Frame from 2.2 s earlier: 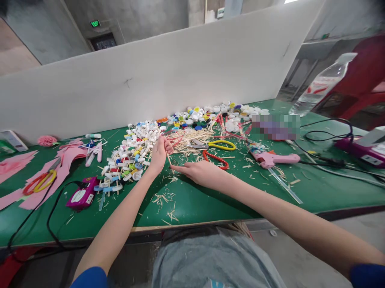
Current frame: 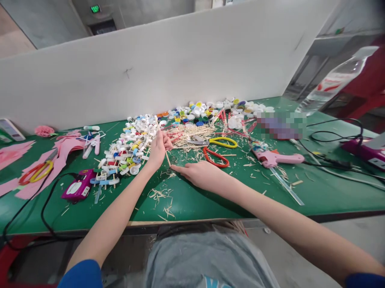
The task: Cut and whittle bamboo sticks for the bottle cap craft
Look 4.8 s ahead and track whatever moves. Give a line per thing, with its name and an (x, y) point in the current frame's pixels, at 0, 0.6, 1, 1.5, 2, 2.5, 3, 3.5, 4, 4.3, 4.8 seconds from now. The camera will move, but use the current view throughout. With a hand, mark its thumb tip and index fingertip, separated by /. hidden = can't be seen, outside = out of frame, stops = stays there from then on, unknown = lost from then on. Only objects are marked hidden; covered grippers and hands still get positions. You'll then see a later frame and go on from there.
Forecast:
right hand: (186, 173)/(172, 167) (180, 166)/(182, 161) (181, 166)/(188, 164) (182, 172)/(191, 169) (180, 169)/(188, 166) (182, 168)/(191, 165) (183, 170)/(191, 167) (182, 166)/(190, 163) (177, 166)/(185, 163) (182, 172)/(190, 170) (177, 168)/(185, 166)

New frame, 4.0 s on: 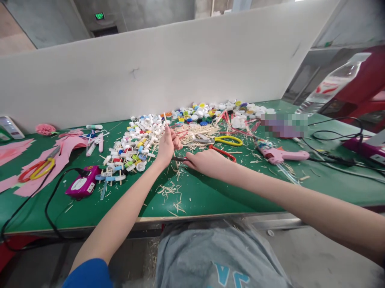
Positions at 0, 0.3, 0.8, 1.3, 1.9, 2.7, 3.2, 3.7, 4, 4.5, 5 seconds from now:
red and black utility knife: (188, 161) (191, 168) (188, 163) (194, 169) (193, 168) (191, 163) (193, 162) (189, 165) stops
right hand: (186, 162)/(192, 160) (191, 169)/(197, 168) (186, 165)/(193, 163) (193, 170)/(200, 170) (190, 168)/(197, 167) (191, 165)/(198, 164) (191, 164)/(198, 163) (188, 165)/(195, 165) stops

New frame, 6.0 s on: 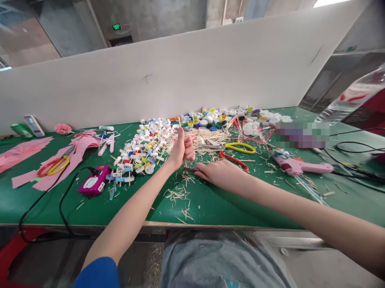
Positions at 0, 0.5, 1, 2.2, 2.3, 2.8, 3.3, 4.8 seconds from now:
left hand: (181, 126)/(185, 147) (176, 126)/(183, 146) (175, 126)/(183, 147) (175, 128)/(182, 147) (175, 128)/(182, 147) (175, 128)/(182, 147) (177, 128)/(183, 147) (174, 130)/(180, 148)

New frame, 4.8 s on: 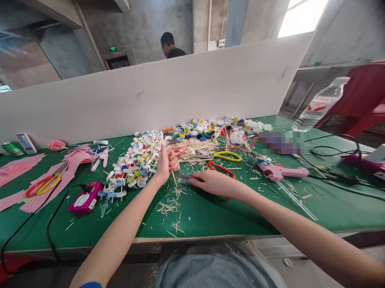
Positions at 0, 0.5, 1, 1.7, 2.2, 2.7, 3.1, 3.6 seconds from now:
long bamboo stick: (168, 161) (169, 159) (203, 144) (254, 138) (274, 141) (281, 143) (280, 144) (275, 142)
red and black utility knife: (193, 179) (195, 173) (213, 181) stops
left hand: (163, 143)/(169, 159) (161, 141)/(170, 156) (181, 138)/(186, 143) (201, 133)/(200, 129) (195, 130)/(193, 132) (181, 131)/(182, 131) (183, 134)/(181, 133) (185, 137)/(182, 135)
right hand: (188, 181)/(196, 188) (186, 178)/(186, 169) (198, 158)/(199, 163) (229, 135)/(227, 139) (232, 139)/(231, 139) stops

